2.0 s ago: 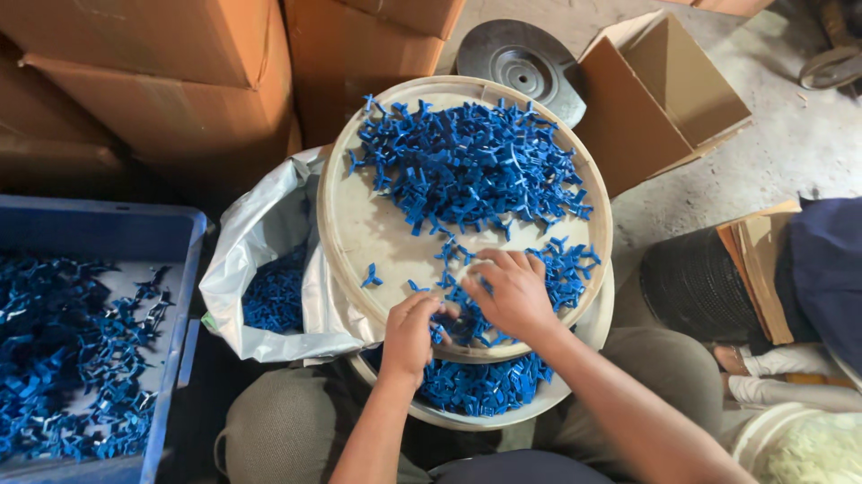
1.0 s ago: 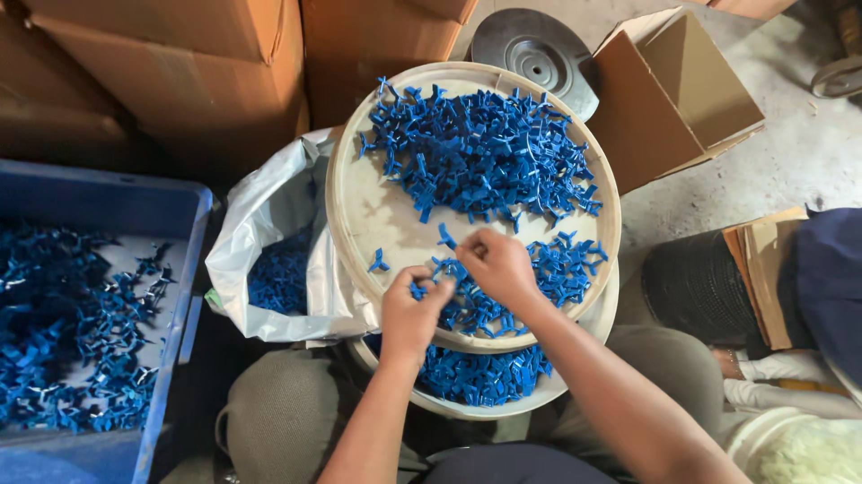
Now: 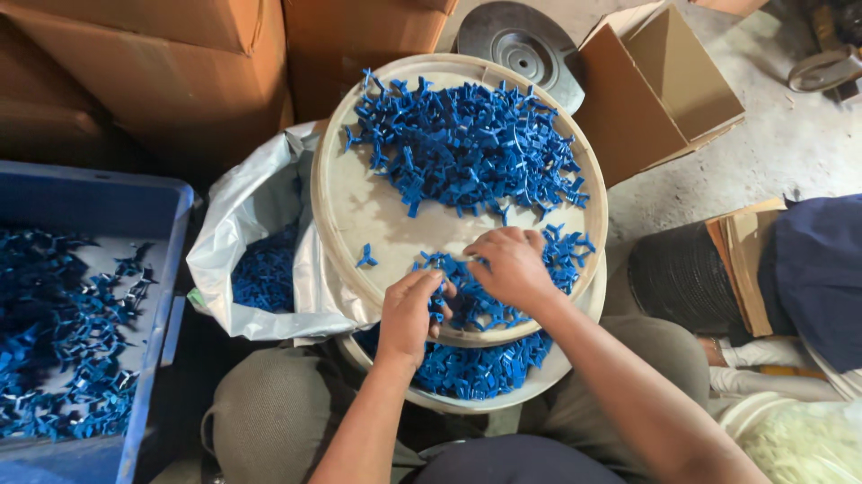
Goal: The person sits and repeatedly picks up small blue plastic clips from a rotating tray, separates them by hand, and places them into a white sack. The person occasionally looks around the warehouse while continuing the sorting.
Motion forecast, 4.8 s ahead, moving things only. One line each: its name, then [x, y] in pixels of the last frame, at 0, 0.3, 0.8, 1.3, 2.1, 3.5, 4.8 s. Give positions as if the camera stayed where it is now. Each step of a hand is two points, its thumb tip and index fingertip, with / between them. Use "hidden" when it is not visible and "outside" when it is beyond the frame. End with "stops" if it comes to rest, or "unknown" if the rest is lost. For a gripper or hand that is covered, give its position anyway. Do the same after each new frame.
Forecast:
small heap of blue plastic clips: [505, 285] [507, 283] [525, 277] [520, 281] [522, 278] [522, 278] [495, 263]
handful of blue plastic clips: [436, 304] [421, 297] [406, 284] [387, 288] [403, 293] hidden hidden
left hand: [435, 276]/[446, 285] [425, 277]/[422, 270] [422, 270]/[420, 270] [408, 268]/[404, 268] [398, 260]/[403, 266] [378, 261]/[414, 261] [468, 271]/[440, 245]
right hand: [473, 268]/[470, 255] [466, 273]/[471, 263] [444, 270]/[447, 250] [451, 266]/[455, 256] [466, 252]/[462, 257] [419, 304]/[411, 287] [520, 275]/[531, 236]

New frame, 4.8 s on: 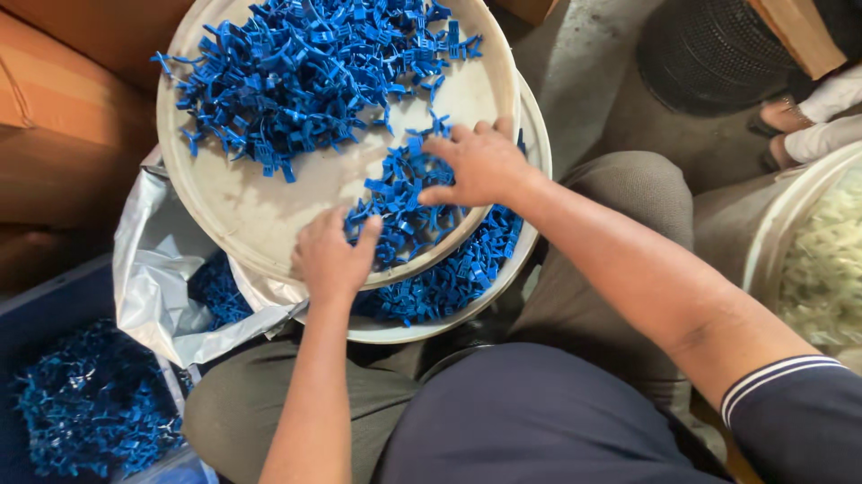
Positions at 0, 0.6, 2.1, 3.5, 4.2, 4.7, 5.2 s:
small heap of blue plastic clips: [404, 199] [409, 197] [365, 248] [371, 238] [364, 237] [355, 256] [320, 276]
left hand: [376, 223]/[342, 209] [404, 227]/[378, 211] [357, 315]/[350, 309] [378, 269]/[334, 212] [380, 244]/[356, 196] [366, 257]/[370, 239] [334, 231]/[324, 216]
right hand: [425, 204]/[428, 150] [440, 229]/[416, 177] [415, 341]/[393, 340] [396, 236]/[374, 182] [387, 243]/[362, 200] [387, 269]/[367, 232] [383, 282]/[371, 272]

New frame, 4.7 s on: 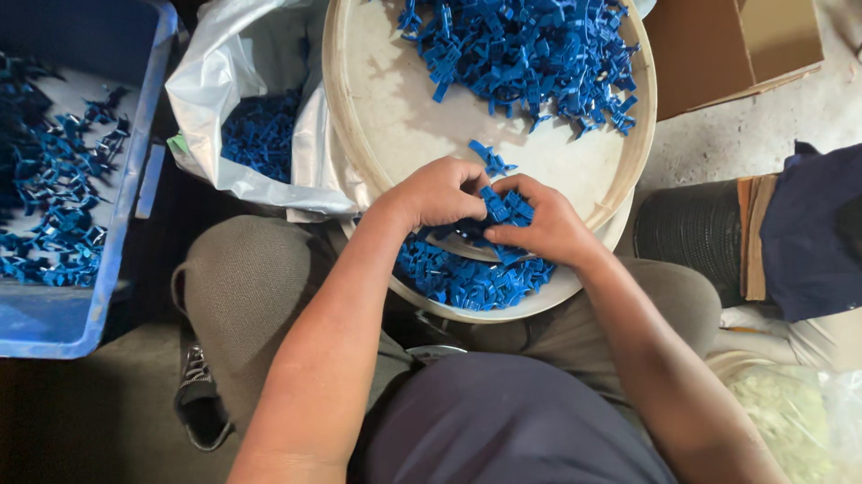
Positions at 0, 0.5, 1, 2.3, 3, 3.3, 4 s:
small heap of blue plastic clips: [504, 210] [490, 206] [490, 206] [490, 206] [474, 193] [478, 190] [464, 197]
left hand: [478, 215]/[483, 202] [486, 174]/[481, 155] [493, 158]/[480, 143] [459, 85]/[453, 93] outside/[283, 5] outside/[267, 24] outside/[309, 56]
right hand: [490, 238]/[492, 195] [494, 248]/[498, 232] [441, 294]/[429, 275] [548, 234]/[549, 222] [505, 220]/[527, 162] [491, 233]/[506, 171] [495, 238]/[488, 213]

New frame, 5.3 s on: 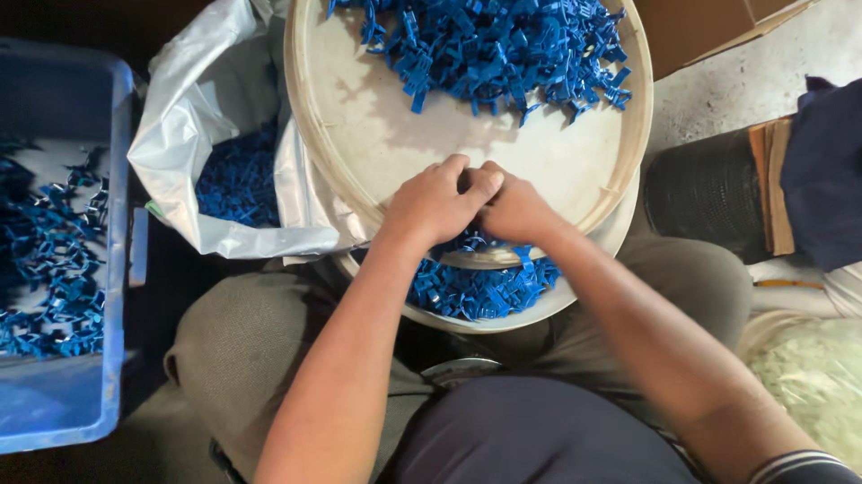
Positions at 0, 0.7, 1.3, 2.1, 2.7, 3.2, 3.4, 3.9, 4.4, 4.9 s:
small heap of blue plastic clips: [474, 235] [489, 247] [515, 240] [496, 269] hidden hidden hidden hidden hidden hidden
left hand: [490, 175]/[459, 163] [519, 218]/[490, 195] [498, 266]/[492, 219] [496, 281]/[505, 254] [513, 312]/[508, 282] [473, 303]/[461, 288] [448, 271]/[446, 237] [456, 261]/[430, 221] [500, 162]/[486, 141] [464, 108]/[426, 76]
right hand: [464, 208]/[459, 189] [487, 258]/[488, 233] [535, 266]/[537, 225] [521, 271]/[513, 258] [524, 318]/[522, 304] [499, 306]/[484, 269] [492, 289]/[495, 240] [530, 276]/[535, 255] [605, 130]/[614, 92] [500, 189]/[495, 126]

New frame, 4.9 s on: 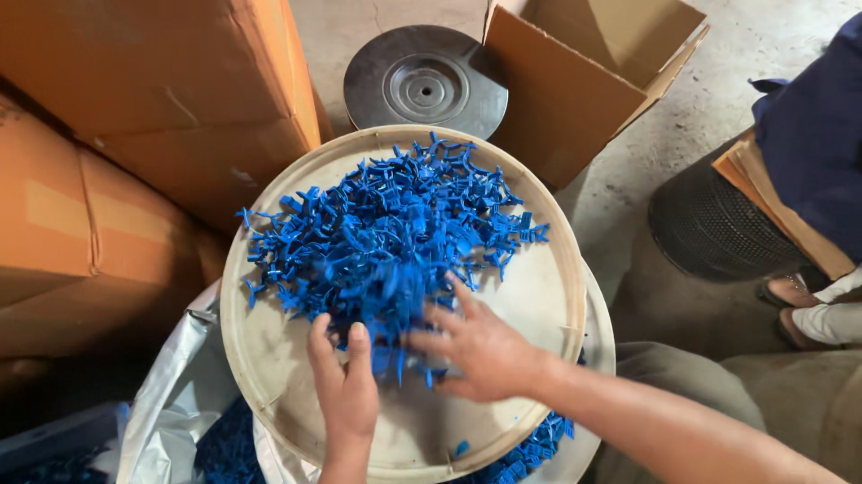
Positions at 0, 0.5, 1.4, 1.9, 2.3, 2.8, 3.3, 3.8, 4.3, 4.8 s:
bunch of blue plastic clips: [397, 316] [410, 368] [454, 360] [441, 354] [451, 352] [453, 362] [455, 353] [461, 342] [435, 366] [435, 357]
left hand: [373, 328]/[336, 309] [363, 347]/[338, 320] [447, 374]/[440, 343] [436, 364]/[434, 363] [423, 352]/[428, 346] [441, 366]/[441, 359] [403, 353]/[404, 335] [401, 349]/[413, 346] [419, 354]/[426, 358] [447, 384]/[449, 380]
right hand: [439, 383]/[408, 330] [516, 331]/[500, 323] [474, 366]/[475, 346] [470, 368]/[474, 361] [468, 324]/[468, 300] [447, 383]/[434, 336] [492, 358]/[481, 330] [497, 302]/[500, 290] [445, 394]/[423, 340] [462, 342]/[466, 339]

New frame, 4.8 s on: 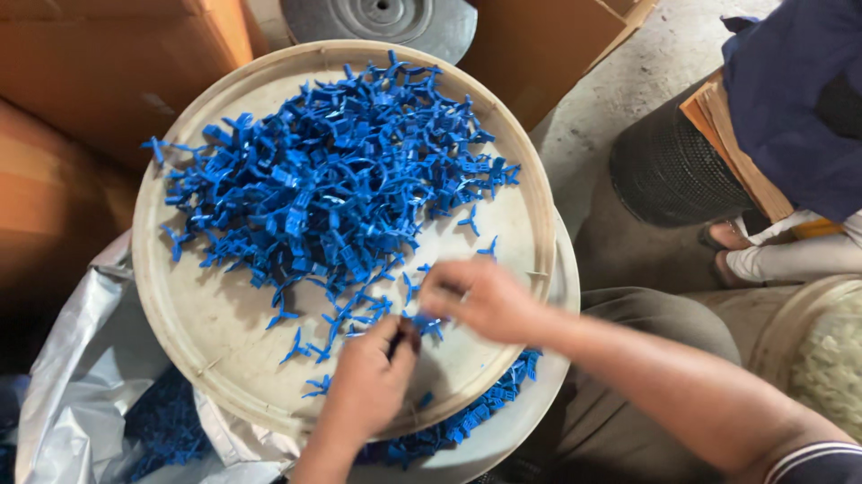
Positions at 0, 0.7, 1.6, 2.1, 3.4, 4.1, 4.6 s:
bunch of blue plastic clips: [397, 320] [419, 321] [416, 315] [404, 319] [367, 315] [396, 318] [405, 310]
left hand: [411, 346]/[413, 341] [401, 310]/[405, 309] [385, 311]/[380, 307] [365, 296]/[373, 302] [336, 307]/[336, 307] [363, 302]/[383, 309] [382, 312]/[392, 319]
right hand: [426, 302]/[430, 299] [435, 306]/[436, 291] [458, 297]/[429, 271] [444, 348]/[449, 320] [417, 322]/[388, 298] [422, 315]/[412, 296] [435, 299]/[432, 287]

